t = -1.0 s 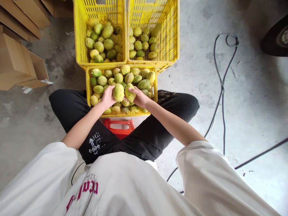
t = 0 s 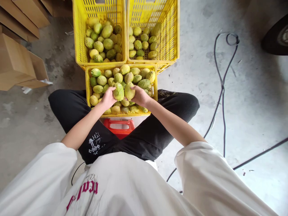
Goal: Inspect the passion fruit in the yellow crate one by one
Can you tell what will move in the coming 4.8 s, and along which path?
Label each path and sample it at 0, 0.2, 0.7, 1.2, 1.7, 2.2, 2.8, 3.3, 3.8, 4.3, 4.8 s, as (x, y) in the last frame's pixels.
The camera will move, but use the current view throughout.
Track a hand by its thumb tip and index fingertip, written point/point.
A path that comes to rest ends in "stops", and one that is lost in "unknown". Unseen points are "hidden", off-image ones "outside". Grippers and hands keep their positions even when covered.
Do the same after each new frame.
left hand: (117, 86)/(120, 81) (119, 85)/(117, 79) (118, 87)/(120, 82) (121, 86)/(120, 81) (119, 88)/(120, 86) (123, 86)/(121, 82) (123, 89)/(120, 86) (116, 87)/(117, 85) (123, 89)/(116, 87) (117, 86)/(117, 83) (122, 87)/(119, 83)
right hand: (126, 86)/(127, 85) (127, 83)/(125, 84) (123, 88)/(128, 86) (127, 86)/(125, 86) (123, 88)/(129, 86) (126, 90)/(125, 88) (122, 92)/(126, 88) (127, 89)/(125, 86) (122, 93)/(127, 88) (127, 85)/(125, 85) (121, 89)/(127, 88)

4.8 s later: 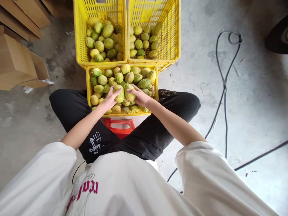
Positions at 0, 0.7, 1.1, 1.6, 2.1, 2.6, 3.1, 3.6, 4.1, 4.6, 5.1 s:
right hand: (122, 88)/(127, 88) (127, 88)/(126, 87) (125, 90)/(130, 87) (126, 85)/(131, 84) (124, 86)/(129, 85) (128, 88)/(129, 84) (123, 87)/(127, 85) (130, 87)/(128, 84) (125, 86)/(128, 87) (122, 89)/(130, 86) (126, 85)/(125, 85)

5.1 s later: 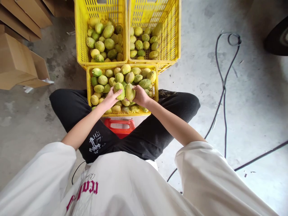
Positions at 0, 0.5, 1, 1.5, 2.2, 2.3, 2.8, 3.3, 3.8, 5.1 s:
left hand: (122, 89)/(119, 85) (117, 87)/(120, 81) (125, 88)/(121, 86) (120, 87)/(120, 84) (120, 86)/(116, 86) (119, 86)/(117, 85) (117, 81)/(115, 84) (115, 80)/(117, 87) (118, 84)/(118, 87) (119, 86)/(117, 88)
right hand: (126, 85)/(125, 85) (124, 87)/(127, 87) (122, 91)/(126, 88) (130, 87)/(127, 85) (123, 87)/(130, 86) (122, 88)/(130, 86) (130, 83)/(128, 84) (126, 86)/(130, 87) (127, 82)/(125, 84) (128, 85)/(132, 85)

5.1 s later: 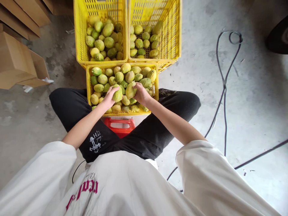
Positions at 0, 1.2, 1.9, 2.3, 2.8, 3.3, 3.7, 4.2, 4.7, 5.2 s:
large pale yellow-green passion fruit: (117, 93) (114, 97) (101, 50) hidden hidden hidden hidden hidden hidden hidden
large blemished green-yellow passion fruit: (131, 90) (155, 42) hidden hidden hidden hidden hidden hidden hidden hidden
round bright yellow passion fruit: hidden hidden hidden hidden hidden hidden hidden (109, 107) (115, 98) (116, 93)
yellow passion fruit with green streaks: hidden hidden hidden hidden hidden hidden hidden (139, 105) (133, 100) (137, 94)
left hand: (119, 85)/(117, 87) (118, 89)/(114, 91) (105, 73)/(99, 53) (111, 89)/(107, 69) (118, 113)/(120, 105) (117, 111)/(120, 105) (115, 111)/(118, 106) (109, 113)/(111, 106) (118, 95)/(117, 97) (120, 83)/(121, 89)
right hand: (128, 84)/(132, 84) (136, 68)/(136, 70) (128, 97)/(126, 97) (131, 98)/(129, 95) (134, 99)/(133, 95) (139, 108)/(140, 104) (139, 109)/(141, 106) (138, 109)/(139, 106) (129, 102)/(130, 97) (132, 85)/(126, 89)

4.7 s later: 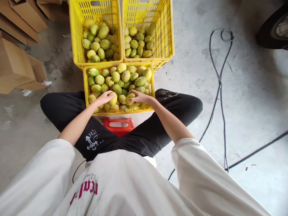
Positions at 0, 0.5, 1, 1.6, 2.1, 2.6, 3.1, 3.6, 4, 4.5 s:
round bright yellow passion fruit: (112, 98) (113, 93) (116, 89) (114, 92) (115, 91) stops
yellow passion fruit with green streaks: (130, 99) (134, 93) (130, 90) (132, 93) (128, 92) (131, 89) (129, 89) (129, 89) (129, 89) (130, 92)
left hand: (115, 95)/(115, 97) (117, 82)/(118, 89) (114, 81)/(116, 83) (118, 86)/(117, 85) (114, 82)/(118, 84) (118, 82)/(117, 82) (114, 82)/(114, 82) (118, 86)/(116, 83) (113, 84)/(116, 81) (117, 84)/(115, 84)
right hand: (127, 101)/(128, 97) (128, 85)/(123, 89) (130, 82)/(122, 90) (125, 83)/(127, 88) (124, 85)/(120, 91) (127, 85)/(127, 84) (127, 81)/(126, 82) (122, 87)/(128, 84) (127, 81)/(125, 83) (124, 84)/(129, 85)

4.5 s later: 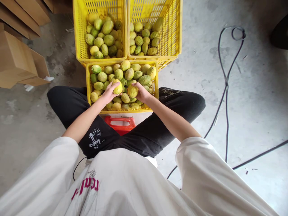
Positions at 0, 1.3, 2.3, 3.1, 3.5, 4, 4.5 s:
left hand: (120, 82)/(118, 82) (119, 84)/(117, 82) (113, 84)/(119, 80) (118, 79)/(116, 79) (116, 82)/(119, 80) (122, 82)/(118, 81) (119, 81)/(119, 80)

